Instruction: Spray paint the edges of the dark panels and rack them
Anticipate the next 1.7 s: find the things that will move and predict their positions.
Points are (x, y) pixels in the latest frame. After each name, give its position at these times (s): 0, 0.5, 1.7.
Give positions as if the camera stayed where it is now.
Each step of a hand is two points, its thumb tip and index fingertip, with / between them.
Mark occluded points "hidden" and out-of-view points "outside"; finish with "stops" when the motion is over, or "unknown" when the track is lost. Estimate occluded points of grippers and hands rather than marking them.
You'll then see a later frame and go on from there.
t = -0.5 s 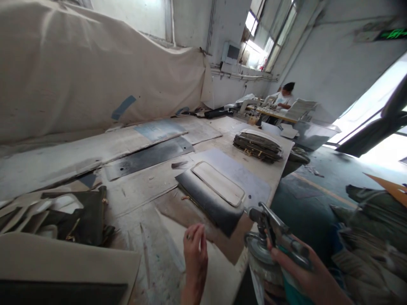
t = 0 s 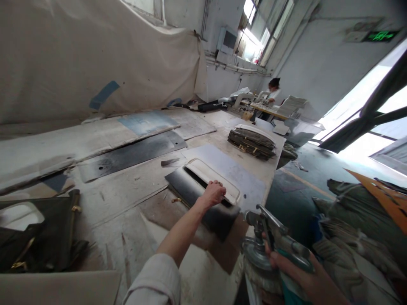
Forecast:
metal spray gun with teal grip: (270, 260) (256, 239) (246, 231)
left hand: (222, 200)/(224, 198) (219, 199)/(220, 197) (213, 198)/(214, 197)

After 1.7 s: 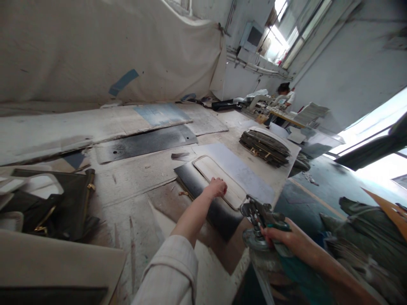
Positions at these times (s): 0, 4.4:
metal spray gun with teal grip: (263, 232) outside
dark panel with white rounded flap: (219, 181) (230, 206)
left hand: (222, 195)/(224, 195) outside
right hand: (262, 229)/(272, 242) outside

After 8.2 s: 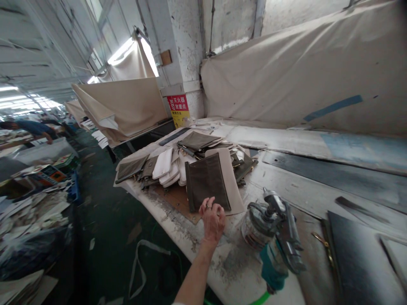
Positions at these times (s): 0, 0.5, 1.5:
black masking sheet with white overspray: (359, 261) (359, 261) outside
left hand: (221, 209)/(222, 209) outside outside

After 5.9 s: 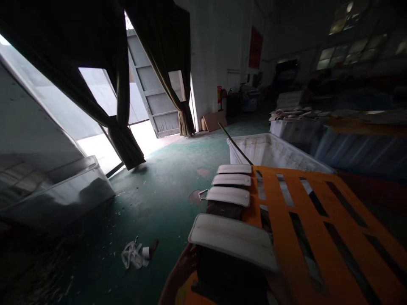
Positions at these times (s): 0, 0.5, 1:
dark panel with white rounded flap: (232, 252) (217, 217) (218, 215)
left hand: (199, 260)/(197, 237) (198, 218)/(199, 208) (200, 217)/(202, 211)

